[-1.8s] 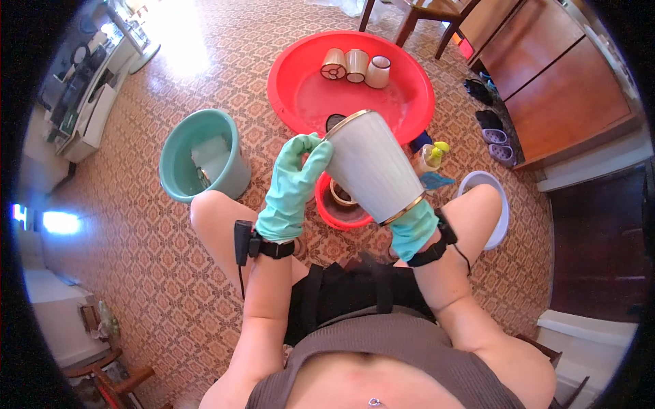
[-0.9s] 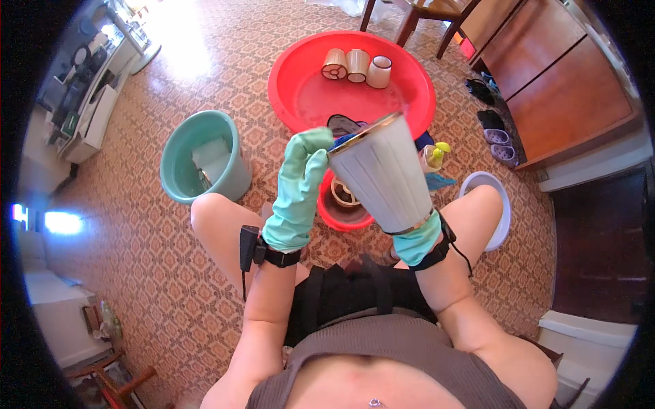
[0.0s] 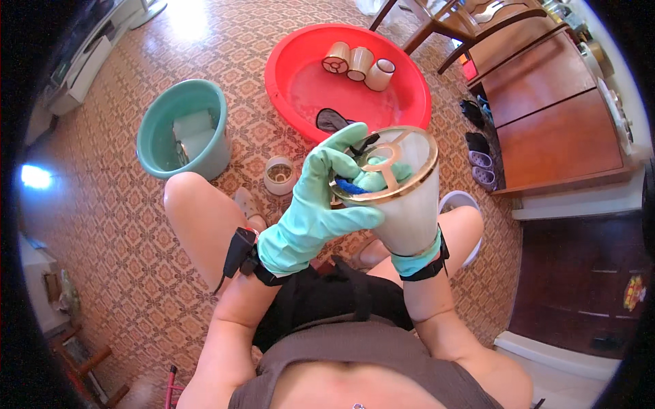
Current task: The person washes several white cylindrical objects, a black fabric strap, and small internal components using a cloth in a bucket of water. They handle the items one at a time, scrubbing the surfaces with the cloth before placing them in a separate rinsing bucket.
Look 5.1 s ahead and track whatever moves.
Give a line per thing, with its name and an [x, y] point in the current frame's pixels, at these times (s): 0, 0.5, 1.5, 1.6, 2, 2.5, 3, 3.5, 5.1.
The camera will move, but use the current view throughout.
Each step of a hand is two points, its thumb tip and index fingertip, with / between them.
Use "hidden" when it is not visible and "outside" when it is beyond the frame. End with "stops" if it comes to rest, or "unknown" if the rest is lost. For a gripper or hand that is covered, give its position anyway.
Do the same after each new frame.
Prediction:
white ribbed lampshade with gold rims: [395, 191] [371, 205] [380, 217] [380, 218] [394, 193] [379, 214] [357, 195] [358, 193] [368, 177]
blue and black cleaning cloth: [353, 181] hidden hidden hidden hidden hidden hidden [392, 257] [414, 213]
left hand: [380, 221]/[352, 162] [356, 174]/[362, 149] [346, 225]/[368, 142] [346, 228]/[368, 140] [345, 186]/[356, 133] [348, 214]/[370, 143] [330, 188]/[348, 132] [317, 182]/[344, 125] [334, 147]/[331, 122]
right hand: [350, 188]/[358, 148] [380, 230]/[365, 197] unknown

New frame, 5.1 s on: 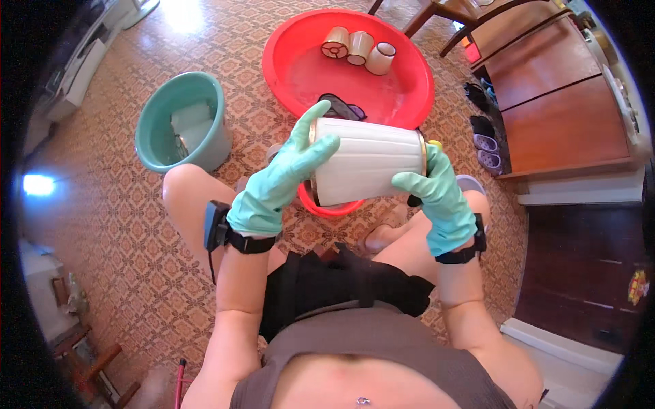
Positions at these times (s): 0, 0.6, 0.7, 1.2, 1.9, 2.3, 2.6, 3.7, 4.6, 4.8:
white ribbed lampshade with gold rims: [366, 162] [368, 178] [379, 187] [376, 185] [354, 153] [339, 145] [322, 136] [319, 128] [324, 123] [321, 119]
blue and black cleaning cloth: [416, 198] hidden hidden hidden [428, 148] [360, 145] [343, 151] [341, 135] [339, 122] [335, 150]
left hand: [329, 132]/[327, 107] [335, 136]/[354, 128] [350, 144]/[366, 135] [349, 147]/[364, 128] [317, 125]/[337, 127] [319, 129]/[325, 121] [311, 130]/[293, 120] [292, 125]/[306, 121] [280, 123]/[328, 116] [275, 125]/[320, 113]
right hand: [399, 168]/[393, 143] [395, 219]/[375, 175] [387, 220]/[368, 177] [381, 225]/[366, 178] [442, 135]/[436, 123] [356, 134]/[359, 122] [345, 127]/[347, 120] [312, 146]/[315, 139] [329, 135]/[328, 124] [330, 157]/[331, 148]

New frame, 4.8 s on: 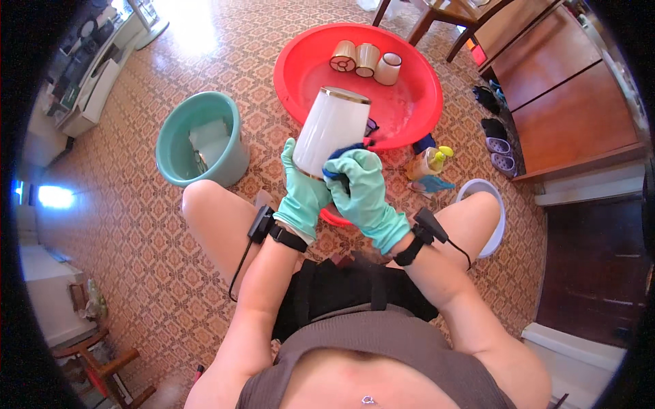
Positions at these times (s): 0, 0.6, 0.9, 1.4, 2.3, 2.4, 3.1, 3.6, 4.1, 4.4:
white ribbed lampshade with gold rims: [332, 131] [339, 186] [354, 203] [358, 184] [358, 152] [359, 151] [213, 100] [189, 132] [172, 146] [172, 141]
blue and black cleaning cloth: [344, 158] [409, 148] [419, 166] [432, 168] [414, 162] [411, 166] [394, 107] [407, 146] [393, 143] [391, 144]
left hand: [289, 138]/[330, 126] [318, 145]/[362, 132] [285, 145]/[369, 137] [289, 137]/[346, 135] [344, 160]/[318, 106] [339, 157]/[313, 105] [175, 94]/[189, 92] [169, 142]/[165, 139] [162, 151]/[164, 152] [187, 154]/[176, 135]
right hand: [340, 165]/[339, 157] [436, 140]/[421, 129] [405, 178]/[412, 161] [405, 179]/[413, 166] [419, 157]/[413, 145] [404, 161]/[398, 145] [391, 100]/[397, 90] [400, 139]/[406, 129] [388, 139]/[392, 128] [392, 141]/[396, 129]

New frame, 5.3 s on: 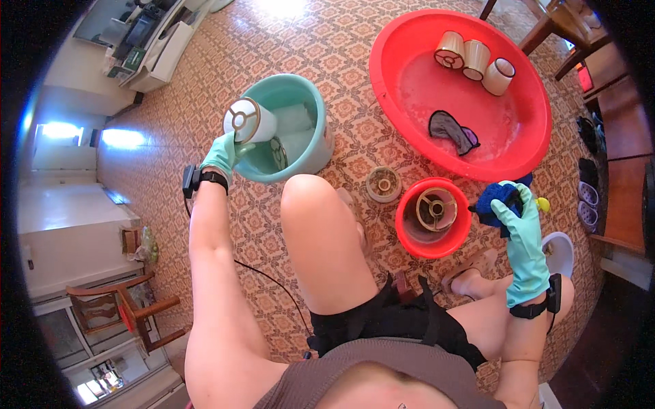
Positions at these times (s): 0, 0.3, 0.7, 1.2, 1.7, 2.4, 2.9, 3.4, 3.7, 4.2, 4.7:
white ribbed lampshade with gold rims: [251, 122] [258, 120] [280, 116] stops
white ribbed lampshade with gold rims: [435, 210] [435, 210] [435, 210] [435, 210] [417, 202] [432, 213] [437, 218] [433, 224] [439, 227] [433, 218] [427, 211]
blue and black cleaning cloth: [497, 203] [495, 204] [505, 187] [538, 203] [543, 227] [483, 209] [462, 209] [466, 233] [469, 229] [455, 220] [433, 222]
left hand: [252, 144]/[246, 134] [246, 134]/[244, 126] [244, 111]/[255, 109] [442, 230]/[438, 218] [427, 229]/[427, 225] [422, 191]/[424, 195] [421, 194]/[424, 195] [424, 187]/[424, 191] [434, 196]/[432, 190] [426, 196]/[431, 204] [420, 196]/[431, 202]
right hand: [496, 200]/[501, 185] [492, 200]/[498, 184] [503, 180]/[509, 171] [544, 194]/[543, 190] [552, 222]/[554, 214] [476, 210]/[483, 199] [460, 200]/[458, 196] [460, 245]/[457, 211] [460, 234]/[462, 216] [448, 221]/[456, 213] [427, 225]/[437, 215]

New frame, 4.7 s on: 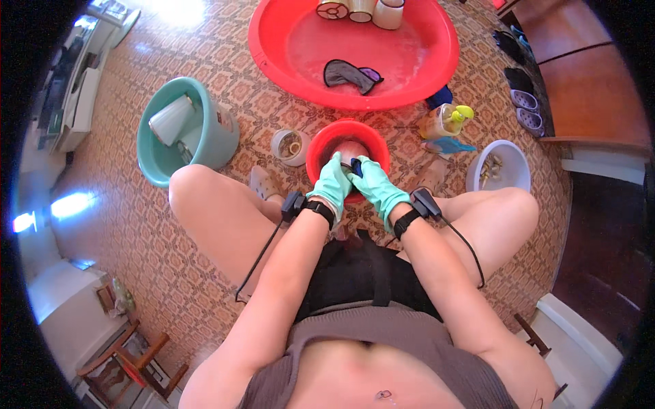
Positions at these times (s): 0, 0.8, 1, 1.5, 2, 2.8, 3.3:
white ribbed lampshade with gold rims: [349, 158] [342, 166] [339, 167] [340, 165] [340, 166] [339, 174] [336, 172]
blue and black cleaning cloth: [356, 167] [393, 148] [384, 151] [360, 144] [362, 138] [359, 143] [344, 137]
left hand: [337, 147]/[351, 149] [361, 166]/[358, 170] [346, 150]/[350, 154] [337, 150]/[346, 149] [350, 175]/[351, 163] [322, 154]/[344, 150] [347, 168]/[351, 148]
right hand: [350, 172]/[358, 159] [386, 145]/[397, 132] [374, 147]/[386, 133] [360, 144]/[356, 139] [358, 139]/[355, 132] [355, 141]/[354, 134] [347, 138]/[339, 130]

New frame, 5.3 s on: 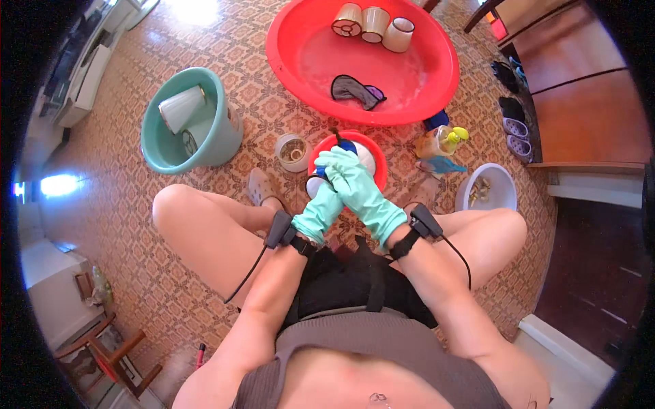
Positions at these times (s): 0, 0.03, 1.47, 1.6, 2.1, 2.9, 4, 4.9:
white ribbed lampshade with gold rims: [348, 167] [348, 167] [364, 185] [361, 175] [349, 153] [340, 150] [362, 182] [337, 186]
blue and black cleaning cloth: [339, 153] [337, 152] [364, 153] [364, 138] [384, 136] [356, 137] hidden [372, 161]
left hand: [355, 182]/[350, 153] [354, 182]/[348, 153] [352, 183]/[359, 163] [338, 164]/[350, 155] [316, 145]/[332, 138] [355, 158]/[361, 135] [375, 200]/[375, 175] [331, 200]/[330, 197]
right hand: [333, 158]/[326, 156] [330, 164]/[323, 161] [367, 138]/[356, 148] [380, 125]/[361, 135] [390, 141]/[380, 135] [361, 141]/[356, 136] [384, 146]/[380, 154] [364, 153]/[369, 150]

